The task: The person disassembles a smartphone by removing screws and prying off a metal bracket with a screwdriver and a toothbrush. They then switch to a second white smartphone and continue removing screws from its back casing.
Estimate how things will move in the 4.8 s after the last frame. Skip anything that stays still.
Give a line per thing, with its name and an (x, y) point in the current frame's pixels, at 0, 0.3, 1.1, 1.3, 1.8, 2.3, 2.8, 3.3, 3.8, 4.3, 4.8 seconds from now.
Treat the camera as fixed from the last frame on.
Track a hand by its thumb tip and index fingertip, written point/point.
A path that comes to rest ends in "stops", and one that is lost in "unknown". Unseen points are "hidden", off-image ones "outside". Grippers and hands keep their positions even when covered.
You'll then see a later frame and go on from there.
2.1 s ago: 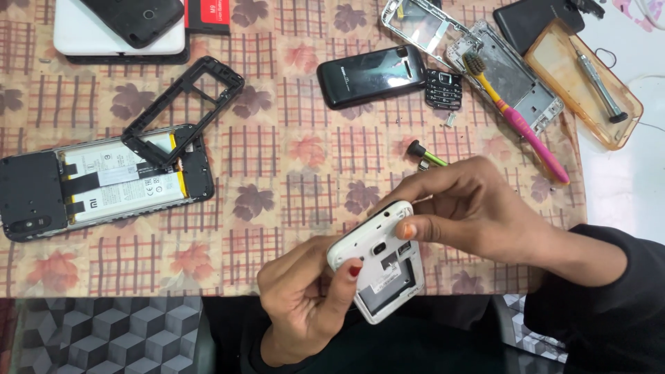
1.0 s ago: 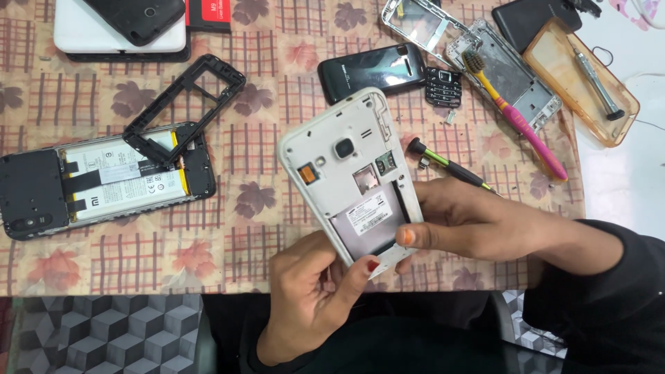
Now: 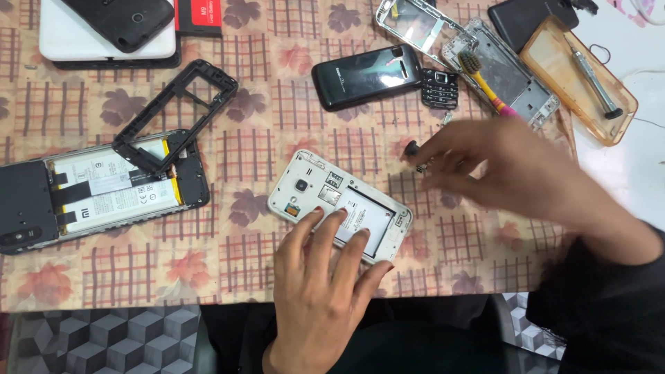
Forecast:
white smartphone with open back: (340, 210) (365, 209) stops
green and black screwdriver: (436, 162) (453, 165) (478, 115) (468, 116) (484, 112) (478, 92) (478, 101) (477, 86) (452, 108) (438, 119) (444, 113)
small metal phone component: (421, 167) (421, 167) (421, 167) (421, 167) (424, 165) (423, 148) (428, 142) (436, 148) (432, 151) hidden hidden
left hand: (390, 267)/(360, 236) (391, 275)/(370, 254) (397, 284)/(381, 266) stops
right hand: (429, 184)/(421, 166) (455, 181)/(441, 137) (466, 136)/(520, 70) (456, 140)/(504, 78) (469, 132)/(525, 71) (457, 109)/(525, 47) (461, 117)/(529, 60) (483, 106)/(463, 81) (446, 160)/(431, 138) (434, 154)/(430, 138) (442, 150)/(440, 130)

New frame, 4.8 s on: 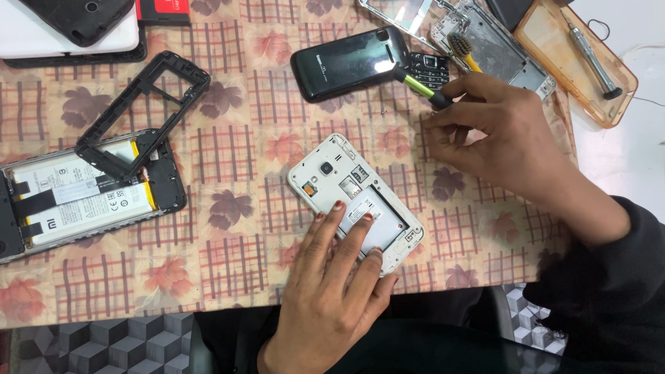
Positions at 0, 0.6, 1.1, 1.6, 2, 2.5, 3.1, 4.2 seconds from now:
green and black screwdriver: (436, 98) (437, 95) (444, 73) (443, 78) (438, 79) (436, 84) (434, 98) (485, 136)
right hand: (435, 137)/(433, 116) (448, 126)/(434, 121) (437, 115)/(430, 102) (440, 114)/(434, 101) (434, 118)/(431, 105) (433, 130)/(430, 115) (440, 131)/(433, 123) (512, 190)/(503, 179)

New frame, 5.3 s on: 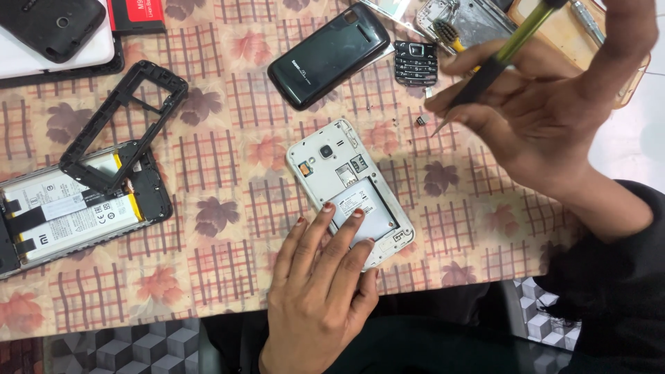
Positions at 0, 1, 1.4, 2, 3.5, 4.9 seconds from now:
green and black screwdriver: (496, 64) (478, 114) (459, 197) (457, 202) (455, 208) (460, 216)
left hand: (369, 265)/(365, 246) (387, 266)/(376, 237) (403, 260)/(387, 227) (404, 259)/(394, 217) stops
right hand: (465, 100)/(592, 25) (440, 145)/(521, 76) (451, 232)/(497, 174) (487, 222)/(444, 207) (481, 233)/(444, 223) (507, 222)/(460, 205)

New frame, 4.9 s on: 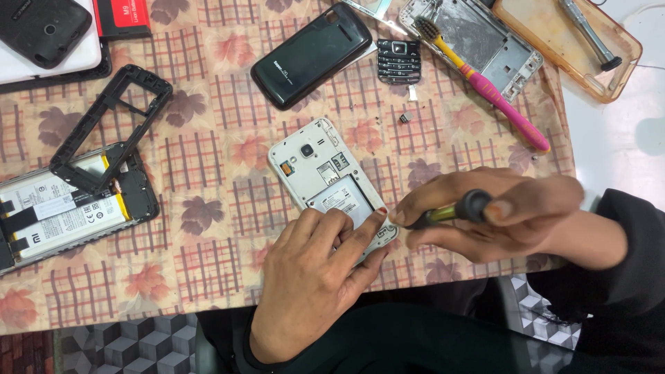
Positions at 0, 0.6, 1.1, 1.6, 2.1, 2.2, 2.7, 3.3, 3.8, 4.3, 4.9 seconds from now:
green and black screwdriver: (439, 214) (433, 242) (432, 236) (421, 283) (426, 212) (435, 206) (432, 245) (454, 128) (458, 132) (458, 202) (454, 206)
left hand: (386, 256)/(378, 217) (378, 260)/(377, 217) (385, 255)/(377, 216) (379, 259)/(379, 216) (385, 254)/(374, 219) (382, 255)/(378, 216) (381, 257)/(379, 215) (378, 253)/(364, 220) (371, 254)/(356, 221) stops
right hand: (487, 220)/(439, 203) (449, 258)/(459, 249) (428, 258)/(428, 245) (439, 290)/(450, 304) (437, 248)/(445, 208) (440, 244)/(454, 203) (427, 262)/(450, 237) (439, 151)/(508, 100) (432, 151)/(504, 110) (469, 228)/(427, 198) (507, 196)/(435, 216)

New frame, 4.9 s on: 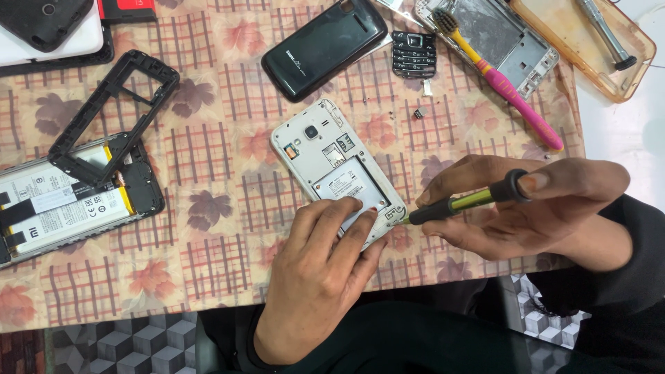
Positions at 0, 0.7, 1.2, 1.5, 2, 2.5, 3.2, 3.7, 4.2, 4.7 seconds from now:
green and black screwdriver: (464, 202) (464, 202) (462, 201) (464, 203) (451, 227) (444, 250) (433, 246) (440, 242) (439, 254) (452, 161)
left hand: (381, 248)/(369, 216) (383, 247)/(369, 217) (380, 246)/(366, 216) (382, 247)/(367, 215) (380, 247)/(367, 217) (375, 250)/(365, 217) (352, 261)/(359, 242) (353, 260)/(360, 239) (356, 260)/(364, 240) (360, 258)/(364, 241)
right hand: (520, 192)/(445, 212) (519, 206)/(456, 225) (522, 195)/(450, 214) (463, 233)/(428, 204) (480, 252)/(428, 229) (434, 271)/(384, 229) (469, 275)/(419, 234) (471, 265)/(411, 239) (463, 271)/(407, 224) (454, 170)/(507, 101)

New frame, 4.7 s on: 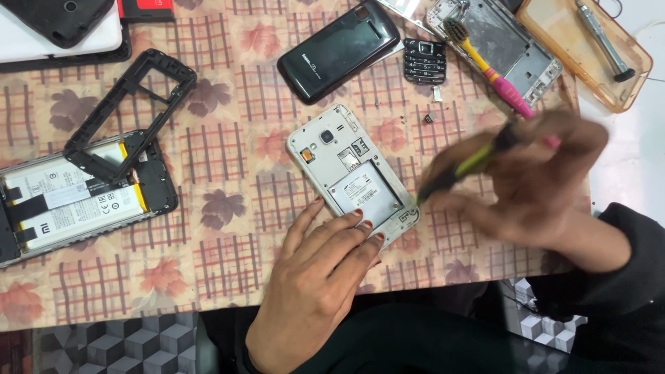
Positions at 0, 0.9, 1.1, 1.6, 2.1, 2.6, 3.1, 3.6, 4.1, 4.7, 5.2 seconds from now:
white smartphone with open back: (353, 178) (353, 178) (353, 178) (348, 186) (346, 185) (326, 193) (332, 212) (334, 220) stops
green and black screwdriver: (465, 166) (487, 97) (487, 95) (487, 96) (483, 95) (486, 94) (498, 162) (480, 149) (477, 151) (473, 151) (440, 147)
left hand: (370, 261)/(374, 243) (388, 278)/(371, 247) (386, 264)/(373, 241) (388, 275)/(363, 235) (363, 268)/(351, 239) (363, 255)/(322, 199) (353, 247)/(347, 217) (378, 256)/(370, 229) stops
right hand: (466, 175)/(524, 108) (466, 108)/(541, 65) (466, 107)/(548, 61) (466, 109)/(545, 67) (463, 105)/(548, 60) (468, 110)/(546, 66) (468, 177)/(617, 120) (452, 165)/(550, 123) (449, 168)/(535, 126) (446, 170)/(528, 136) (423, 165)/(489, 110)

